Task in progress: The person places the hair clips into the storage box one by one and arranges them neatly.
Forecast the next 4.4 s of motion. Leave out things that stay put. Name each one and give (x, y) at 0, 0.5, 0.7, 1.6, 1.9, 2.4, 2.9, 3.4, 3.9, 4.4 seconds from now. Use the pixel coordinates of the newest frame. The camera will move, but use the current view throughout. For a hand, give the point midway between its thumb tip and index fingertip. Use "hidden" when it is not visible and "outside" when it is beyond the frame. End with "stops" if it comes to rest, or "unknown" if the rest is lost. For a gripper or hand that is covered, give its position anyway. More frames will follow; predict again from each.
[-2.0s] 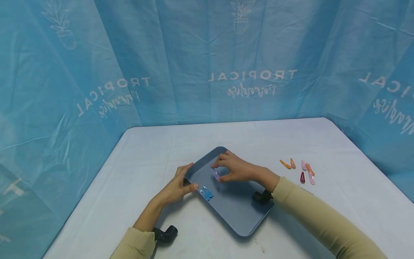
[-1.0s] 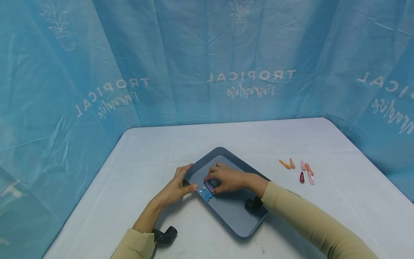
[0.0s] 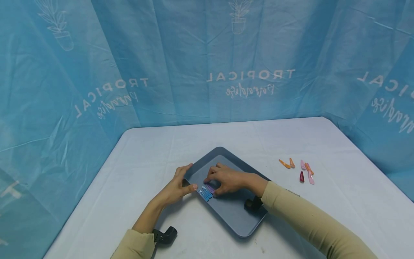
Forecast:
right hand: (204, 189) (205, 184) (207, 177) (239, 152) (255, 149) (274, 150) (283, 156) (285, 161) stops

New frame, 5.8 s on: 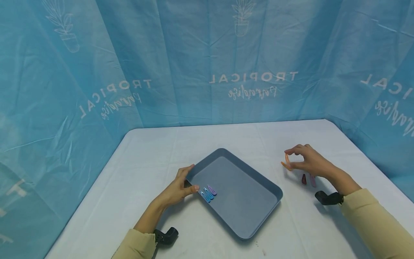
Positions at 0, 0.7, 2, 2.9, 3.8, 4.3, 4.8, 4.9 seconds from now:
orange hair clip: (287, 160) (270, 157) (226, 170) (216, 184) (215, 187) stops
right hand: (282, 159) (264, 157) (220, 171) (209, 183) stops

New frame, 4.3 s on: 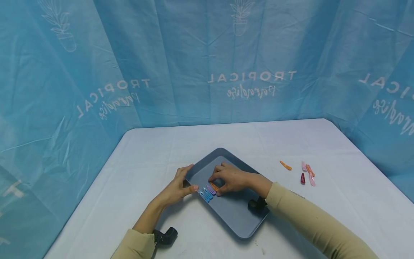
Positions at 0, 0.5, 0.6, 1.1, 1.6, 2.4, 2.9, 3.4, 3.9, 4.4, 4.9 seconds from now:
right hand: (208, 188) (208, 187) (208, 185) (217, 172) (237, 159) (266, 158) (276, 160) (284, 161) (286, 163) (282, 164) (279, 165)

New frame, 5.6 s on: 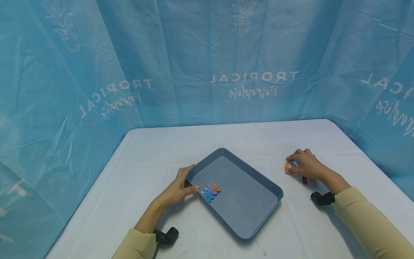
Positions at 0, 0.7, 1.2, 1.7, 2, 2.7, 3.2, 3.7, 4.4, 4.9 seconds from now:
orange hair clip: (287, 166) (286, 164) (280, 159) (269, 155) (261, 156) (240, 162) (228, 169) (223, 177) (220, 184) (219, 185)
right hand: (280, 166) (280, 164) (274, 159) (263, 156) (255, 157) (234, 163) (221, 169) (216, 176) (213, 184) (213, 185)

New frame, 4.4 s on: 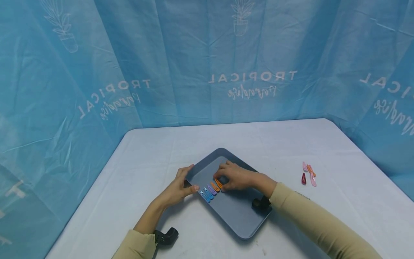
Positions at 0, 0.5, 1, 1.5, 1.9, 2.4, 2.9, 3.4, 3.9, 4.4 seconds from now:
right hand: (213, 184) (213, 185) (213, 185) (213, 182) (220, 173) (237, 163) (255, 159) (275, 163) (288, 170) (295, 176)

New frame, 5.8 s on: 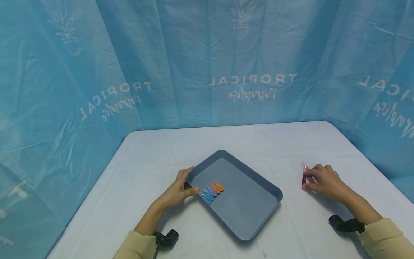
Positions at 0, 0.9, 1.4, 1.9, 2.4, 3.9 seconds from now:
dark red hair clip: (304, 180) (298, 175) (285, 167) (267, 163) (251, 164) (223, 180)
right hand: (297, 181) (291, 176) (279, 169) (261, 163) (244, 164) (216, 180)

